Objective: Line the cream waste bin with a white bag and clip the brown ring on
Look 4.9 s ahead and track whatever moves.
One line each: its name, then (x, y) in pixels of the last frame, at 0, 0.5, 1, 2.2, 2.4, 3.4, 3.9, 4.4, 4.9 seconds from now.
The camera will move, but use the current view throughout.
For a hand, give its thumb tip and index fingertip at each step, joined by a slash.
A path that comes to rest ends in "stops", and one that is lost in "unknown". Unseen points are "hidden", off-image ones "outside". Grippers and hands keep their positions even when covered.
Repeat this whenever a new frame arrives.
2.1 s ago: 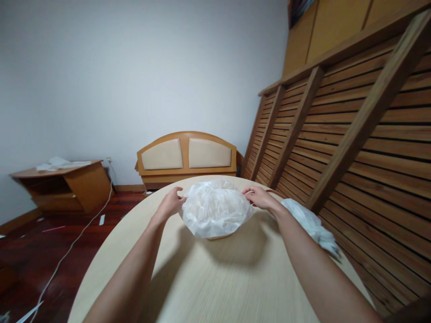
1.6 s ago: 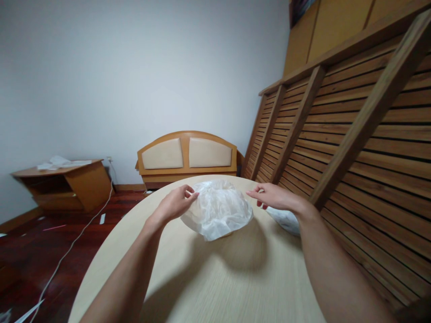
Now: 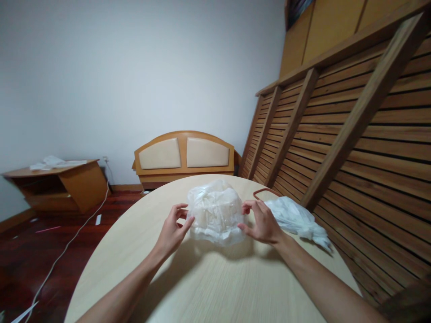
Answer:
translucent white plastic bag: (216, 213) (216, 209) (214, 210) (220, 212) (228, 217) (219, 194) (219, 195) (217, 205) (217, 205)
left hand: (194, 216)/(188, 207) (191, 214)/(186, 208) (194, 224)/(192, 219) (198, 187)/(197, 200) (199, 192)/(199, 194) (208, 205)/(213, 194) (195, 207)/(199, 206) (199, 225)/(203, 227) (205, 228)/(207, 224)
right hand: (236, 224)/(241, 210) (238, 230)/(230, 230) (238, 236)/(235, 238) (240, 190)/(234, 191) (242, 185)/(238, 186) (237, 210)/(229, 204) (234, 213)/(230, 213) (232, 229)/(232, 234) (236, 230)/(234, 235)

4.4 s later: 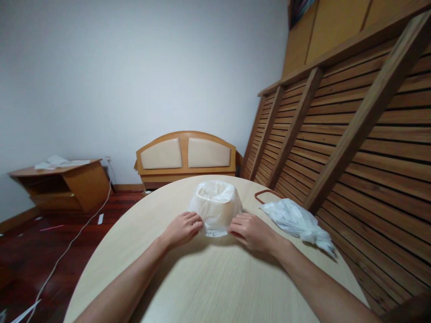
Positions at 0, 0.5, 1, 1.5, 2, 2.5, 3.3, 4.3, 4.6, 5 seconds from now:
translucent white plastic bag: (216, 207) (216, 208) (217, 210) (217, 211) (217, 211) (217, 212) (216, 231) (219, 221) (218, 222) (220, 225)
small cream waste bin: (217, 214) (217, 214) (217, 214) (217, 214) (217, 214) (213, 208) (214, 229) (218, 213) (216, 214) (214, 216)
left hand: (198, 227)/(201, 230) (204, 231)/(205, 226) (190, 209)/(186, 205) (187, 219)/(187, 212) (186, 205)/(189, 197) (207, 203)/(207, 203) (202, 195)/(198, 192) (200, 183)/(196, 185) (201, 199)/(195, 194) (195, 210)/(190, 204)
right hand: (231, 232)/(231, 237) (235, 234)/(233, 239) (241, 217)/(245, 217) (241, 226)/(247, 230) (240, 209)/(244, 207) (222, 206)/(220, 203) (228, 191)/(229, 193) (221, 184)/(222, 188) (221, 184)/(221, 187) (228, 186)/(227, 188)

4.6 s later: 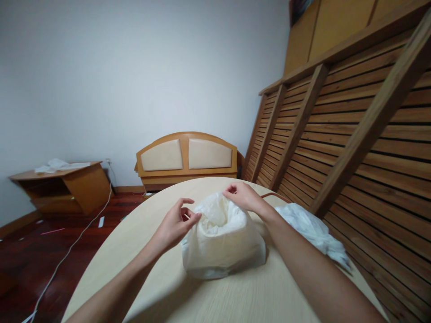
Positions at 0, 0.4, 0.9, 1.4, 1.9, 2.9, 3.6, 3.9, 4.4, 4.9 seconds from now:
translucent white plastic bag: (222, 238) (225, 241) (224, 243) (225, 243) (226, 242) (229, 246) (229, 258) (226, 259) (222, 259) (227, 268)
small cream waste bin: (222, 240) (220, 240) (219, 241) (220, 240) (220, 241) (224, 241) (227, 251) (224, 252) (220, 252) (224, 258)
left hand: (203, 213)/(195, 205) (196, 226)/(191, 217) (197, 215)/(192, 208) (194, 217)/(190, 209) (201, 200)/(200, 194) (220, 206)/(221, 197) (222, 206)/(221, 200) (210, 203)/(211, 204) (200, 208)/(200, 208) (205, 213)/(205, 214)
right hand: (224, 193)/(225, 196) (232, 194)/(231, 197) (216, 198)/(215, 199) (222, 196)/(220, 190) (226, 194)/(231, 191) (233, 204)/(233, 200) (229, 207)/(220, 200) (234, 207)/(222, 197) (237, 204)/(237, 206) (228, 210)/(221, 203)

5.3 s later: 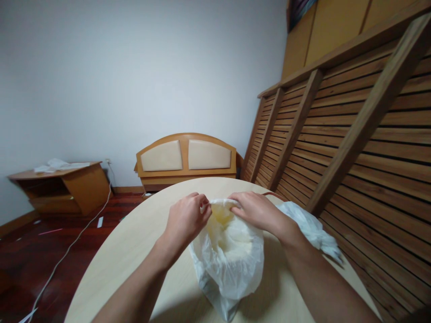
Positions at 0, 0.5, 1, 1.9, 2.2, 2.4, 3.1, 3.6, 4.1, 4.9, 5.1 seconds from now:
translucent white plastic bag: (228, 257) (228, 257) (225, 258) (228, 259) (227, 260) (227, 262) (217, 245) (214, 239) (222, 242) (230, 247) (229, 247)
small cream waste bin: (225, 247) (224, 247) (223, 248) (224, 248) (223, 249) (222, 250) (215, 232) (214, 228) (220, 233) (221, 236) (220, 237)
left hand: (208, 206)/(206, 209) (207, 206)/(205, 210) (204, 206)/(203, 210) (208, 207)/(207, 209) (202, 208)/(203, 210) (200, 208)/(200, 211) (198, 200)/(197, 204) (196, 198)/(195, 201) (198, 198)/(195, 202) (209, 207)/(211, 205) (205, 206)/(205, 207)
right hand: (231, 207)/(228, 206) (230, 206)/(226, 200) (233, 203)/(234, 208) (225, 205)/(222, 206) (227, 205)/(222, 203) (218, 220)/(219, 225) (202, 274)/(212, 244) (207, 252)/(211, 230) (232, 199)/(233, 201) (222, 206)/(215, 204) (224, 210)/(220, 199)

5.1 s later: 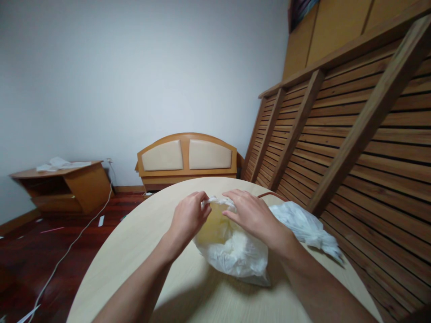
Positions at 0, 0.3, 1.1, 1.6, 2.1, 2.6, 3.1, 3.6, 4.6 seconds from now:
translucent white plastic bag: (232, 245) (232, 244) (227, 235) (229, 228) (229, 231) (228, 235) (226, 231) (225, 235) (218, 241)
small cream waste bin: (222, 235) (221, 234) (220, 230) (219, 224) (219, 226) (221, 227) (221, 225) (221, 229) (215, 232)
left hand: (207, 206)/(208, 206) (203, 206)/(204, 205) (201, 207)/(201, 209) (204, 208)/(202, 212) (206, 206)/(202, 211) (205, 206)/(201, 210) (202, 203)/(198, 209) (215, 204)/(212, 190) (207, 199)/(209, 200)
right hand: (226, 209)/(222, 198) (231, 208)/(230, 210) (228, 205)/(223, 198) (218, 233)/(218, 238) (218, 224)/(220, 231) (218, 220)/(216, 226) (233, 199)/(231, 194) (231, 200)/(228, 193) (224, 206)/(222, 196)

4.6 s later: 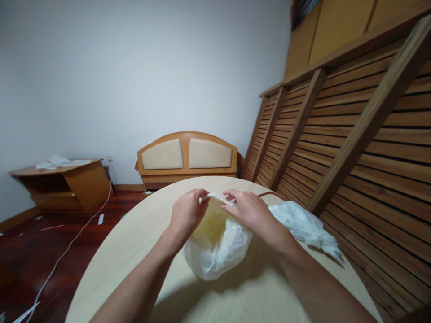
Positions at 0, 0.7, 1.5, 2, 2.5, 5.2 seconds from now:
translucent white plastic bag: (218, 241) (215, 237) (228, 230) (229, 228) (228, 225) (224, 220)
small cream waste bin: (215, 232) (213, 229) (225, 225) (226, 224) (225, 221) (224, 220)
left hand: (207, 199)/(208, 199) (203, 194)/(203, 190) (222, 214)/(224, 214) (227, 215)/(226, 206) (216, 209)/(217, 202) (210, 221)/(198, 200)
right hand: (224, 205)/(222, 196) (227, 201)/(222, 199) (231, 194)/(232, 190) (238, 210)/(233, 209) (243, 211)/(231, 200) (233, 234)/(241, 196)

